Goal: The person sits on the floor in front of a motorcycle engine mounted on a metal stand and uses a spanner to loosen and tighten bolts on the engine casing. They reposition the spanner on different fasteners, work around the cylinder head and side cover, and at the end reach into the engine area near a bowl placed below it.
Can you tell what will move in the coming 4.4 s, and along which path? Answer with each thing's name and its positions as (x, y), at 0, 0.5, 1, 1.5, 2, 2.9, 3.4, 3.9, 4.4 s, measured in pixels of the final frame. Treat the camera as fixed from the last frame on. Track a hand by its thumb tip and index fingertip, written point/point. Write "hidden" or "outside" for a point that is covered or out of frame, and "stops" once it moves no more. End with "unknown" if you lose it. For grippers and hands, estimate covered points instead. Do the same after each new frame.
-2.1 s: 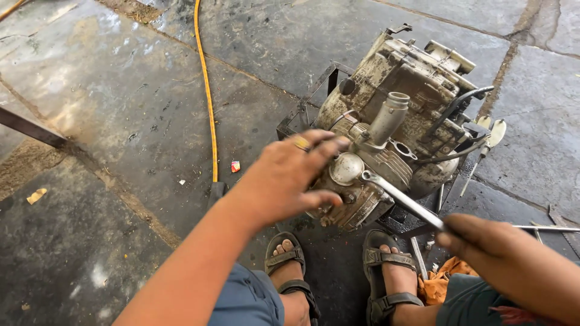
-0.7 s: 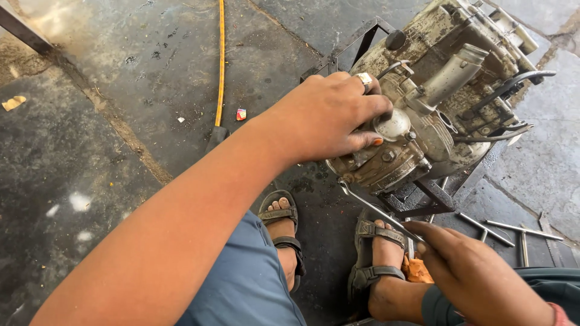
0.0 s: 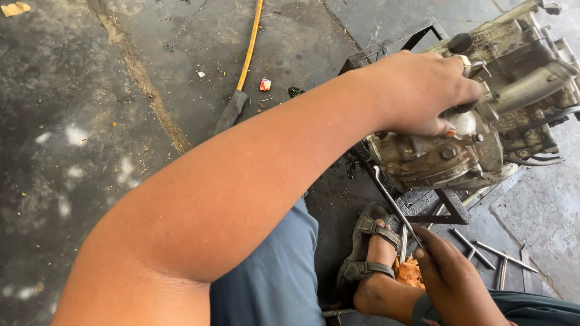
silver ring spanner: (399, 213) (401, 208) (410, 213) (419, 208) (416, 207) (410, 221) (401, 227) (406, 218) (403, 221)
left hand: (443, 134)/(475, 91) (409, 118)/(406, 86) (382, 180)/(381, 181) (375, 172)/(373, 169) (388, 168)/(390, 168) (384, 164)/(384, 159) (379, 161)/(377, 159) (365, 147)/(360, 142) (485, 137)/(468, 80)
right hand: (420, 256)/(417, 230) (420, 246)/(416, 228) (427, 243)/(416, 225) (447, 233)/(430, 224) (435, 245)/(422, 244) (424, 245)/(412, 253) (412, 253)/(403, 261) (421, 251)/(415, 265) (415, 246)/(411, 266)

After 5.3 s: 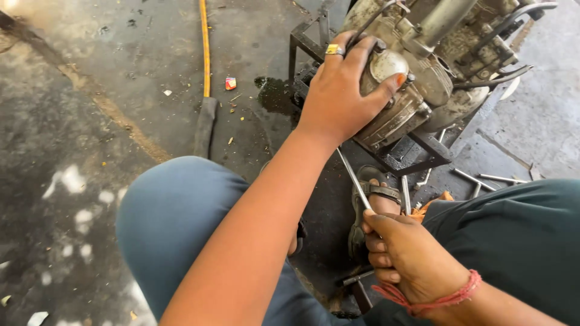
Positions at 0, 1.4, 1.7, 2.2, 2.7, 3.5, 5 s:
silver ring spanner: (362, 195) (238, 121) (261, 115) hidden hidden (357, 182) (365, 166)
left hand: (398, 79)/(371, 35) (386, 103)/(369, 50) (384, 102)/(367, 49) (378, 96)/(368, 35) (382, 89)/(368, 29) (389, 81)/(373, 28) (367, 103)/(384, 39)
right hand: (366, 211)/(368, 230) (251, 109)/(237, 106) (243, 89)/(237, 85) (306, 107)/(302, 103) (353, 147)/(352, 142) (367, 210)/(377, 235) (354, 169)/(362, 166)

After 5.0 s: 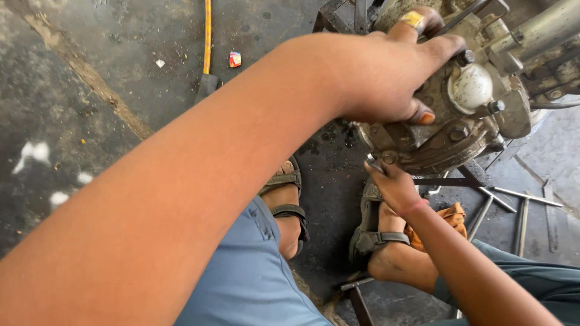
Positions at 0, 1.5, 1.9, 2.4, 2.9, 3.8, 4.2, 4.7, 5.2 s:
silver ring spanner: (378, 168) hidden (360, 200) (415, 217) (411, 212) (424, 204) (439, 209) (405, 209) (374, 207)
left hand: (422, 115)/(458, 33) (392, 125)/(460, 28) (394, 121)/(457, 33) (366, 123)/(350, 115) (362, 141)/(368, 139) (366, 135)/(356, 113) (375, 139)/(360, 115) (369, 141)/(362, 128) (373, 133)/(372, 139)
right hand: (367, 170)/(374, 166) (312, 146)/(305, 144) (360, 226)/(354, 221) (414, 206)/(417, 234) (406, 205)/(408, 234) (432, 213)/(405, 205) (460, 222)/(422, 214) (434, 257)/(406, 236) (372, 261)/(359, 255)

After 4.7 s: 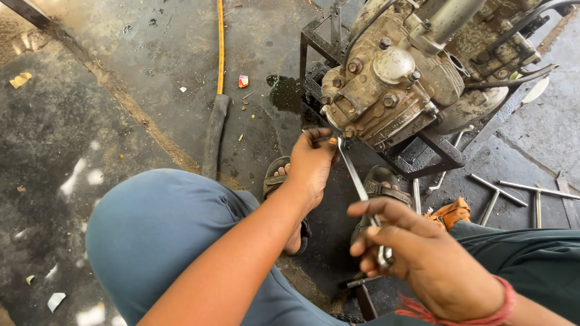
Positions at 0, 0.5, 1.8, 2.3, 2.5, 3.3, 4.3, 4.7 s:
silver ring spanner: (363, 197) (341, 200) (369, 184) (320, 206) (323, 202) (376, 192) (335, 189) (297, 125)
left hand: (335, 144)/(331, 134) (338, 137)/(339, 142) (335, 134)/(329, 128) (342, 146)/(343, 139) (344, 146)/(347, 141) (336, 136)/(335, 140) (341, 137)/(325, 133) (264, 114)/(250, 102)
right hand: (375, 231)/(355, 217) (339, 248)/(329, 243) (381, 254)/(377, 220) (291, 283)/(293, 256) (297, 267)/(295, 248) (390, 216)/(385, 195) (328, 192)/(323, 205) (278, 107)/(268, 110)

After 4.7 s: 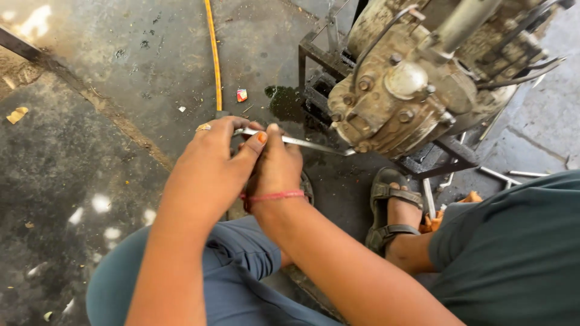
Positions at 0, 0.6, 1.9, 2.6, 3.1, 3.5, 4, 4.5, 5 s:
silver ring spanner: (295, 142) (353, 154) (298, 141) (364, 250) (403, 209) (423, 195) (414, 217) (377, 168) (376, 171)
left hand: (260, 138)/(243, 126) (276, 122)/(249, 102) (211, 80)/(177, 60) (318, 94)/(309, 94) (331, 149)/(335, 144) (323, 139)/(335, 150) (333, 137)/(349, 148) (333, 135)/(331, 128) (326, 142)/(328, 131)
right hand: (272, 124)/(262, 128) (346, 135)/(345, 136) (264, 118)/(255, 120) (366, 246)/(381, 254) (436, 250)/(453, 265) (462, 244)/(461, 252) (457, 245)/(443, 231) (402, 187)/(395, 191) (410, 200)/(401, 200)

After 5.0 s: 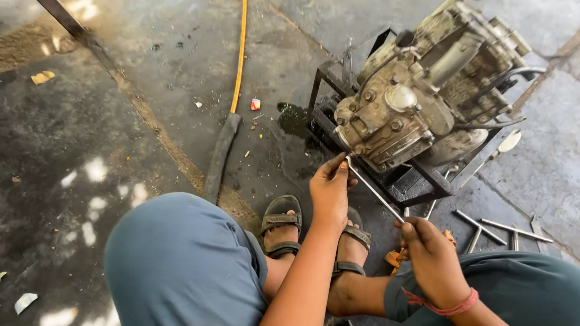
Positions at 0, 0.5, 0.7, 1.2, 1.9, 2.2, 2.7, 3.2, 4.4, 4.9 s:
silver ring spanner: (381, 198) (374, 208) (375, 217) (324, 174) (381, 194) (397, 200) (300, 120) hidden hidden (429, 259)
left hand: (343, 164)/(346, 157) (347, 164)/(350, 159) (348, 163)/(351, 160) (341, 160)/(350, 161) (352, 206)/(357, 207) (332, 170)/(337, 168) (342, 120)/(355, 117) (355, 200)/(358, 198) (370, 159)/(362, 153) (354, 157)/(362, 159)
right hand: (405, 227)/(397, 227) (391, 239)/(389, 235) (389, 245)/(380, 246) (312, 167)/(306, 169) (349, 147)/(347, 155) (407, 221)/(421, 237) (316, 112)/(298, 111) (346, 144)/(346, 151) unknown

